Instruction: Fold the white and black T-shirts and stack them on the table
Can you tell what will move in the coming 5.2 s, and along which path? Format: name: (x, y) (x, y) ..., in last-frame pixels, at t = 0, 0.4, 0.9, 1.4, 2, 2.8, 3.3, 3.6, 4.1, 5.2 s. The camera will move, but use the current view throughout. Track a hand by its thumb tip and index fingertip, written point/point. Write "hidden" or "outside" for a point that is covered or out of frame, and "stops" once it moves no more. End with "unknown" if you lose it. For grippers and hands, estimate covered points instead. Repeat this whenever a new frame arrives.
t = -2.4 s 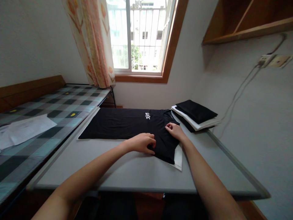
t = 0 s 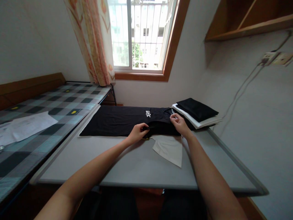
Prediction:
left hand: (149, 130)/(149, 130) (143, 132)/(149, 128) (144, 130)/(145, 127) (146, 131)/(145, 127) (151, 137)/(152, 137) (146, 129)/(146, 127) (148, 138)/(149, 139) (152, 138)/(151, 138) (150, 138)/(153, 137) (151, 125)/(152, 124)
right hand: (168, 118)/(170, 119) (164, 128)/(162, 128) (166, 124)/(166, 122) (169, 126)/(172, 127) (172, 123)/(173, 123) (170, 124)/(170, 124) (172, 124)/(171, 125) (172, 124)/(171, 125) (171, 122)/(173, 125) (168, 124)/(169, 124)

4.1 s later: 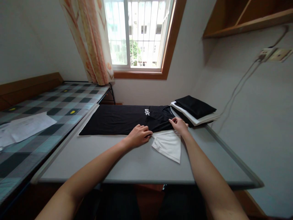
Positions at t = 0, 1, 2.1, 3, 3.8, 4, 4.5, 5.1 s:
left hand: (149, 136)/(152, 135) (150, 123)/(151, 122) (150, 125)/(147, 123) (156, 128)/(159, 126) stops

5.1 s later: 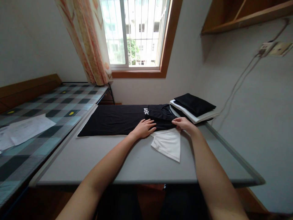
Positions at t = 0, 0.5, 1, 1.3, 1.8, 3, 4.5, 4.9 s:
plain white T-shirt: (167, 144) (167, 144) (167, 144) (167, 144) (167, 144) (167, 144) (165, 167) (158, 160)
left hand: (156, 129)/(157, 125) (156, 129)/(157, 125) (157, 131)/(158, 125) (157, 133)/(157, 124) (157, 134)/(155, 122) (114, 128)/(115, 121) (104, 145)/(103, 146) (96, 148)/(99, 141)
right hand: (170, 122)/(171, 123) (174, 123)/(170, 123) (169, 118)/(165, 117) (159, 121)/(157, 117) (153, 125)/(153, 119) (150, 127)/(149, 121) (152, 137)/(149, 137) (151, 127)/(149, 126)

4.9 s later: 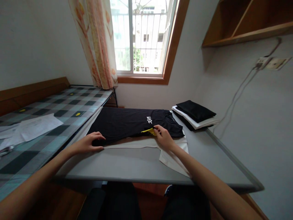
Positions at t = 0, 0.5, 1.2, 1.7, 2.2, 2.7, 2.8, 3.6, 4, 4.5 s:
black T-shirt with white and yellow print: (135, 124) (135, 122) (137, 120) (136, 121) (136, 126) (137, 126) (137, 130) (138, 129) (136, 125) (136, 125)
plain white T-shirt: (167, 158) (167, 158) (167, 158) (139, 142) (137, 155) stops
left hand: (102, 147)/(105, 141) (89, 130)/(88, 129) (103, 115)/(101, 114) (102, 122)/(101, 119) (97, 128)/(96, 126) (136, 126)/(136, 123) (144, 125)/(143, 123) (149, 121)/(147, 122) (134, 122)/(130, 125) (105, 123)/(103, 123)
right hand: (154, 130)/(152, 130) (154, 124)/(152, 125) (151, 117)/(152, 116) (155, 124)/(155, 122) (158, 131)/(157, 129) (178, 135)/(180, 137) (179, 135)/(180, 137) (175, 127)/(178, 131) (174, 128)/(178, 130) (169, 122)/(171, 125)

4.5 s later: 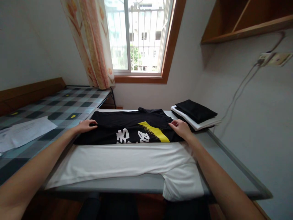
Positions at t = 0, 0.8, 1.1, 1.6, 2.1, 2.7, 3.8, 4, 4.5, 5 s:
black T-shirt with white and yellow print: (133, 128) (132, 127) (132, 127) (132, 128) (132, 136) stops
plain white T-shirt: (133, 160) (133, 160) (133, 160) (132, 161) (133, 177) stops
left hand: (100, 126)/(98, 126) (96, 125)/(96, 121) (120, 129)/(120, 124) (124, 134)/(124, 125) (117, 140)/(118, 130) (110, 125)/(108, 120) (110, 125)/(109, 120) (110, 125)/(108, 120) (112, 122)/(112, 120) (143, 117)/(143, 117)
right hand: (168, 124)/(170, 126) (147, 122)/(149, 120) (162, 128)/(162, 123) (164, 132)/(164, 126) (167, 143)/(167, 136) (155, 115)/(154, 115) (152, 106)/(151, 105) (153, 113)/(152, 113) (160, 126)/(161, 127) (156, 136)/(155, 134)

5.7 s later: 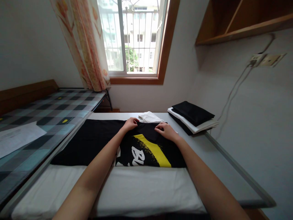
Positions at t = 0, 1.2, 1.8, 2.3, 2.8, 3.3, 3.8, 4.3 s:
left hand: (136, 127)/(139, 123) (138, 124)/(138, 121) (143, 126)/(144, 126) (141, 125)/(142, 125) (143, 127)/(143, 127) (122, 122)/(123, 120) (97, 122)/(100, 120) (91, 124)/(94, 122)
right hand: (155, 131)/(154, 131) (165, 125)/(163, 123) (156, 126)/(156, 126) (149, 136)/(153, 137) (147, 135)/(153, 138) (147, 136)/(152, 139) (147, 135)/(152, 138) (140, 125)/(138, 122)

